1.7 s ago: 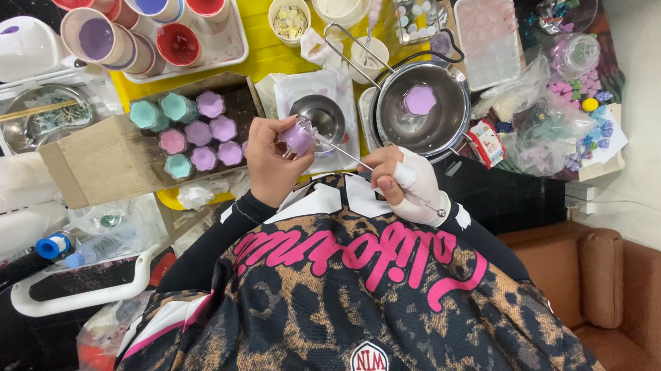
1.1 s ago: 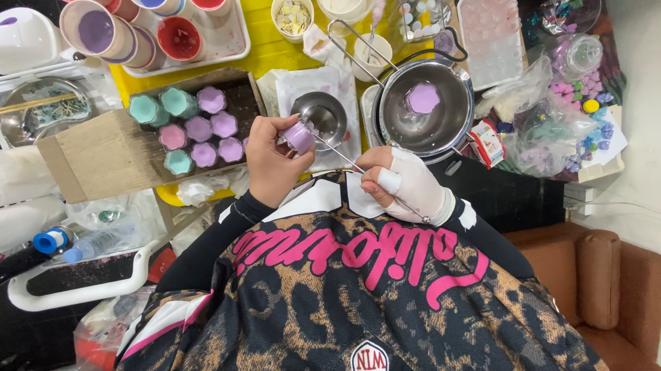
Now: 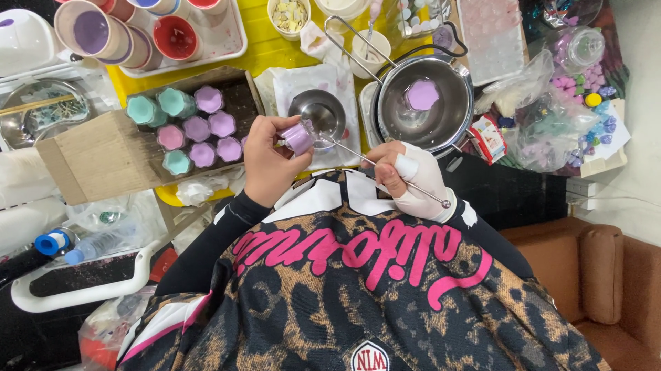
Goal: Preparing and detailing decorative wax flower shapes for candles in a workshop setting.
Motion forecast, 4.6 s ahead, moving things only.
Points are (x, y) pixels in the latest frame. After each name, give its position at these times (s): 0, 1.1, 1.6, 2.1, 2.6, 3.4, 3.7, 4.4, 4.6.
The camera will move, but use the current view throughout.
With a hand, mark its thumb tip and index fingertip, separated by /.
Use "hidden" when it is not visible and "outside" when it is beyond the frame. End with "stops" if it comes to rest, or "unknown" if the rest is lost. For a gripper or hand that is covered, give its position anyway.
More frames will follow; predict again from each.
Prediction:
lilac wax flower candle: (299, 137) (300, 141) (305, 144) (291, 136) (298, 130) (299, 126) (297, 125) (288, 120) (284, 121)
long thin metal stirring spoon: (381, 169) (372, 173) (369, 172) (368, 164) (360, 161) (359, 172) (357, 175) (346, 162) (352, 164)
left hand: (311, 149)/(297, 121) (307, 150)/(301, 124) (309, 155)/(304, 128) (299, 147)/(292, 119) (305, 146)/(297, 115) (299, 137)/(301, 105) (297, 136)/(299, 104) (287, 127)/(287, 98) (282, 125)/(282, 100)
right hand: (378, 169)/(381, 179) (367, 177)/(361, 168) (362, 175)/(359, 168) (360, 165)/(363, 166) (361, 172)/(358, 171) (357, 178)/(353, 177) (355, 182)/(351, 179) (345, 175)/(340, 169) (354, 171)/(347, 167)

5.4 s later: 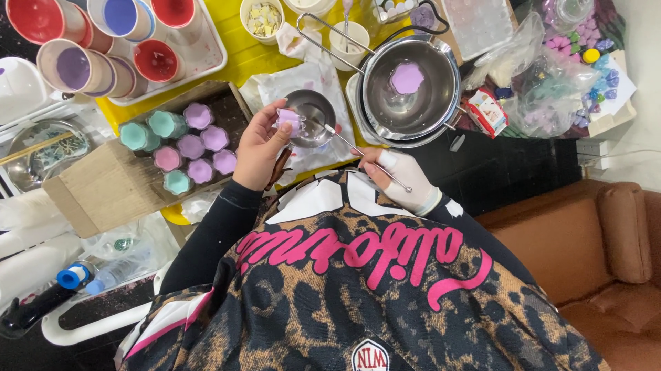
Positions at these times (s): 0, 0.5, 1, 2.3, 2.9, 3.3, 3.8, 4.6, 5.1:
lilac wax flower candle: (288, 123) (288, 123) (291, 124) (296, 132) (296, 128) (295, 132) stops
left hand: (288, 126)/(284, 102) (289, 126)/(285, 102) (290, 127)/(288, 104) (283, 130)/(292, 110) (305, 142)/(294, 115) (311, 142)/(291, 119) (316, 144)/(298, 122) (313, 138)/(292, 125) (314, 136)/(295, 123)
right hand: (368, 167)/(363, 167) (373, 166)/(368, 166) (367, 165)/(366, 163) (390, 173)/(382, 180) (368, 177)/(373, 180) (360, 180)/(365, 180) (364, 171)/(364, 167) (365, 175)/(371, 179) (364, 177)/(369, 180)

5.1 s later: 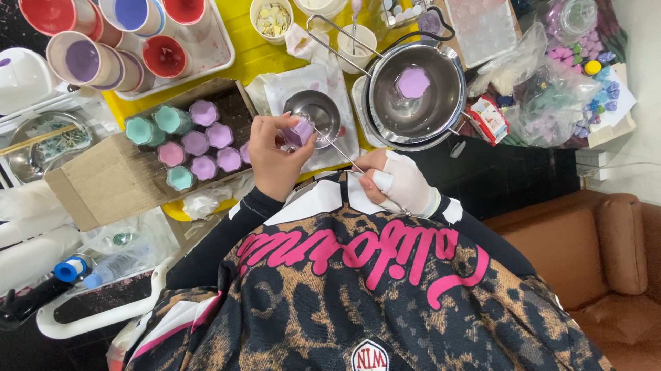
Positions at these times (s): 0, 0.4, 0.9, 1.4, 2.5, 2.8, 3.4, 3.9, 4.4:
long thin metal stirring spoon: (360, 170) (362, 167) (362, 169) (361, 170) (370, 164) (365, 169) (367, 167) (368, 158) (357, 157)
left hand: (313, 137)/(294, 123) (316, 140)/(298, 125) (316, 140)/(297, 127) (313, 140)/(294, 128) (309, 145)/(283, 130) (312, 145)/(288, 136) (316, 148)/(293, 135) (309, 144)/(295, 119) (268, 123)/(292, 120)
right hand: (362, 179)/(366, 182) (364, 175)/(365, 172) (360, 174)/(361, 176) (362, 177)/(362, 176) (374, 175)/(382, 181) (370, 179)/(376, 184) (372, 176)/(378, 184) (370, 164)/(364, 161) (359, 179)/(356, 176)

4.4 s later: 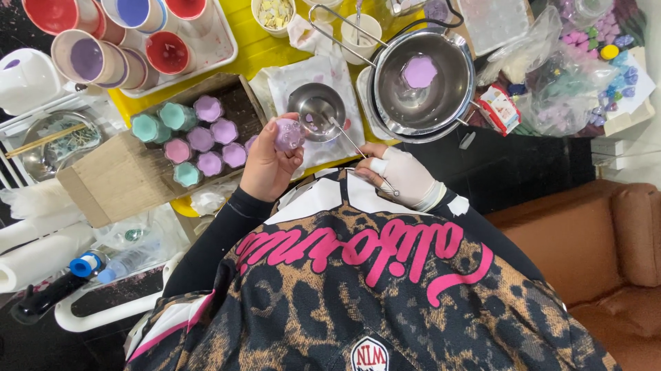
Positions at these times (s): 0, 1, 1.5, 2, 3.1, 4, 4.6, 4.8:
lilac wax flower candle: (289, 135) (287, 134) (287, 134) (287, 134) (288, 135) (301, 136) stops
long thin metal stirring spoon: (360, 153) (373, 167) (369, 161) (368, 164) (374, 154) (399, 162) (398, 166) (403, 162)
left hand: (270, 121)/(294, 117) (270, 120)/(292, 117) (269, 122)/(291, 117) (271, 121)/(291, 116) (271, 122)/(293, 118) (284, 122)/(305, 120) stops
right hand: (362, 175)/(360, 172) (378, 192)/(375, 185) (372, 177)/(373, 176) (369, 182)/(371, 177) (380, 169)/(379, 171) (411, 166)/(404, 176) (407, 165)/(397, 175) (414, 168)/(405, 179)

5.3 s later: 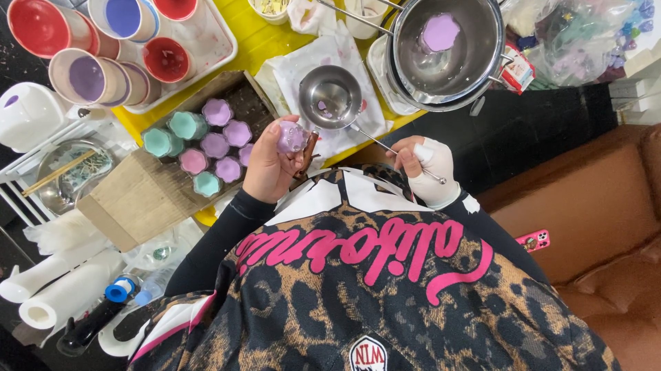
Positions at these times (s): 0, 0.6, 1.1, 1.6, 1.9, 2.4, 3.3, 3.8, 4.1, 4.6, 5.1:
lilac wax flower candle: (291, 137) (296, 138) (295, 139) (296, 140) (299, 136) (307, 137) (305, 128) (307, 127) (309, 122) stops
long thin metal stirring spoon: (396, 153) (387, 160) (399, 161) (397, 162) (411, 154) (402, 173) (394, 157) stops
left hand: (273, 125)/(296, 119) (276, 125)/(298, 121) (277, 127)/(298, 121) (279, 126)/(299, 121) (283, 123)/(305, 119) (292, 125)/(317, 113) (297, 126)/(306, 103) (307, 132)/(308, 102) (315, 134)/(310, 102) (312, 127)/(305, 99) (307, 120)/(304, 99)
right hand: (403, 151)/(395, 158) (385, 175)/(390, 174) (405, 174)/(409, 179) (409, 165)/(405, 178) (426, 161)/(418, 170) (451, 175)/(424, 195) (413, 162)/(415, 176) (405, 160)/(406, 174) (409, 160)/(406, 172) (414, 149)/(410, 170) (413, 156)/(410, 173)

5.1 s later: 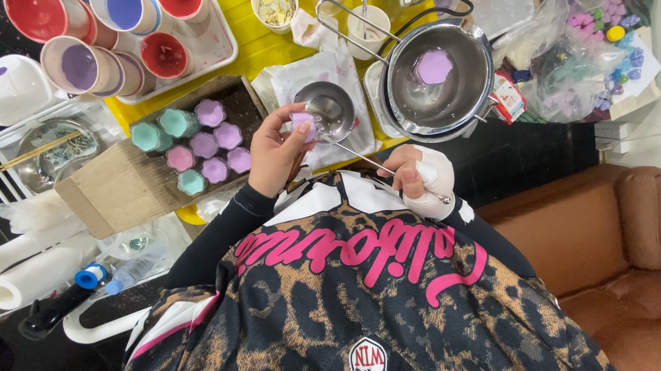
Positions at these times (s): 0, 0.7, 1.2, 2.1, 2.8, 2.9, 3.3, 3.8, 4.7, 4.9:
long thin metal stirring spoon: (383, 168) (383, 166) (368, 172) (374, 168) (378, 159) (378, 164) (372, 165) (377, 168) (380, 166) (378, 175)
right hand: (405, 171)/(400, 187) (400, 176)/(398, 186) (366, 193)/(373, 187) (380, 179)/(384, 183) (386, 165)/(382, 165) (392, 173)/(395, 186) (376, 171)/(377, 172) (383, 179)/(390, 186) (387, 177)/(393, 185) (386, 184)/(385, 181)

